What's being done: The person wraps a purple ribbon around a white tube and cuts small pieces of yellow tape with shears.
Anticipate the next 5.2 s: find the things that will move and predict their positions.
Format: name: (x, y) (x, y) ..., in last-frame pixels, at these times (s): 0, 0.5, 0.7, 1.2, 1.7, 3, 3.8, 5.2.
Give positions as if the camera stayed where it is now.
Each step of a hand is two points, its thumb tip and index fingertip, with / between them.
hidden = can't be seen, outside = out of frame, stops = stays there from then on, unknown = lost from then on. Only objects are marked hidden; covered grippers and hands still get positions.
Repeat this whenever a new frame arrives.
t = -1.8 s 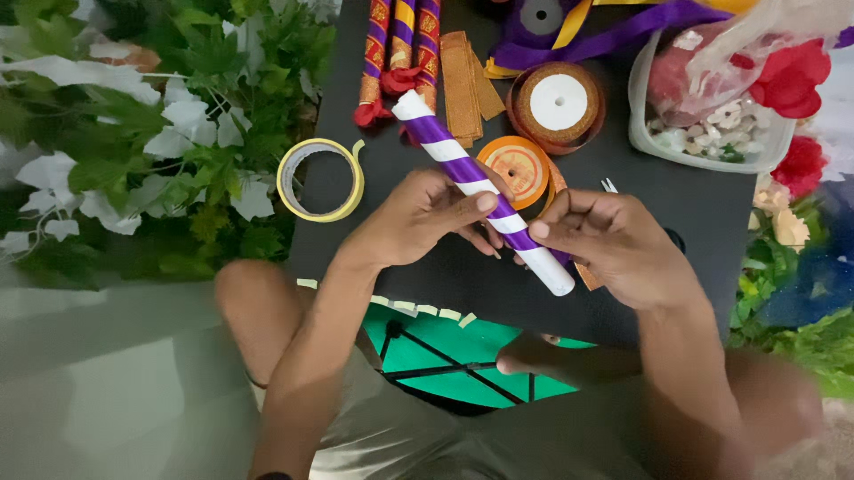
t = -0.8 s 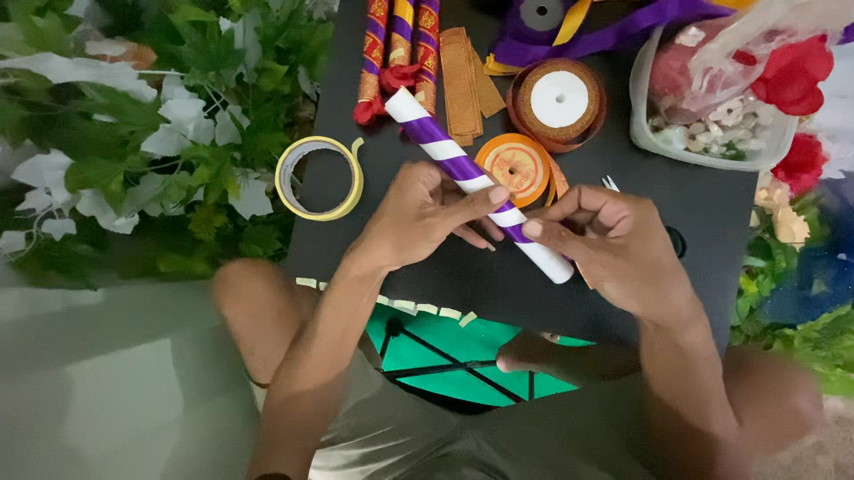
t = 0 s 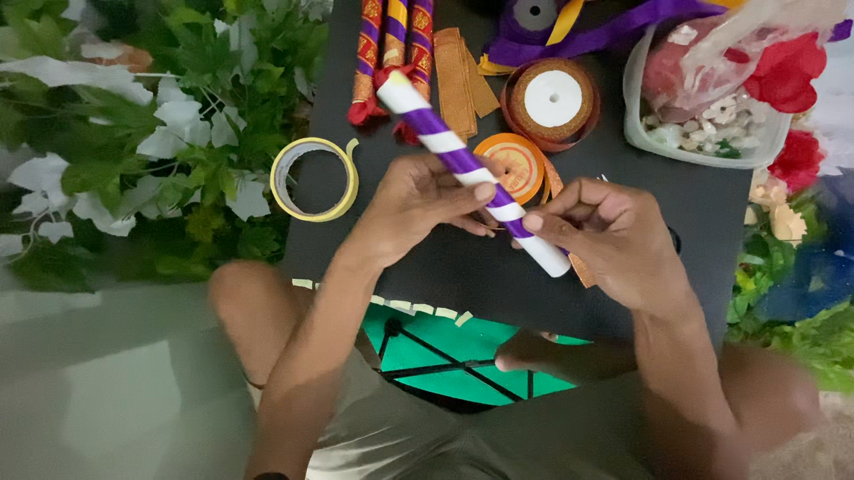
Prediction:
left hand: (496, 192)/(499, 184) (495, 189)/(498, 196) (494, 188)/(499, 193) (488, 200)/(501, 190) (504, 186)/(507, 191) (490, 194)/(503, 179) (500, 193)/(501, 199) (506, 205)/(506, 201)
right hand: (525, 220)/(531, 226) (520, 230)/(528, 232) (524, 230)/(531, 236) (522, 236)/(528, 246) (532, 229)/(539, 228) (530, 232)/(540, 240) (532, 231)/(538, 236) (526, 232)/(536, 234)

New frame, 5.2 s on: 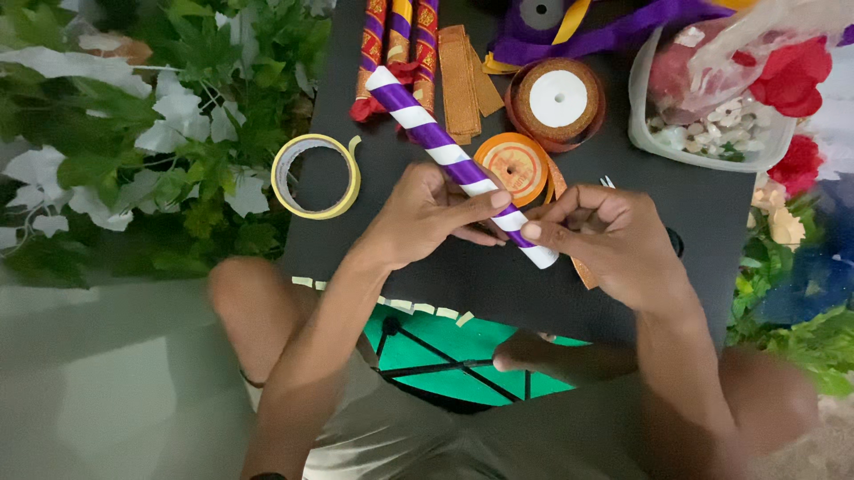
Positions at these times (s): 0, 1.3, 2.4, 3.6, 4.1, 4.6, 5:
white tube wrapped in purple ribbon: (463, 168) (453, 168) (445, 175) (435, 211) (431, 220) stops
left hand: (511, 204)/(510, 200) (508, 209)/(509, 196) (498, 221)/(508, 194) (513, 249)/(505, 214) (515, 246)/(501, 227) (521, 243)/(501, 224) (518, 247)/(515, 227)
right hand: (529, 231)/(540, 233) (532, 226)/(540, 224) (536, 226)/(541, 229) (521, 243)/(526, 244) (544, 222)/(528, 218) (537, 240)/(528, 215) (536, 246)/(525, 224)

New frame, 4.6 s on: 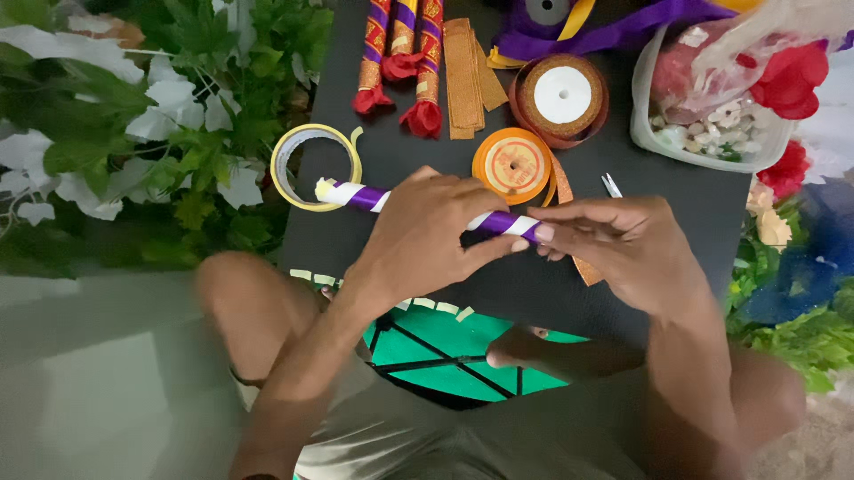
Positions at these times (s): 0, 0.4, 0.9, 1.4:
white tube wrapped in purple ribbon: (435, 213) (432, 217) (377, 191) (366, 189)
left hand: (527, 239)/(505, 220) (523, 243)/(519, 223) (478, 200)/(469, 182) (465, 184)/(456, 169)
right hand: (541, 236)/(532, 211) (541, 243)/(530, 220) (526, 255)/(527, 233) (476, 331)/(476, 321)

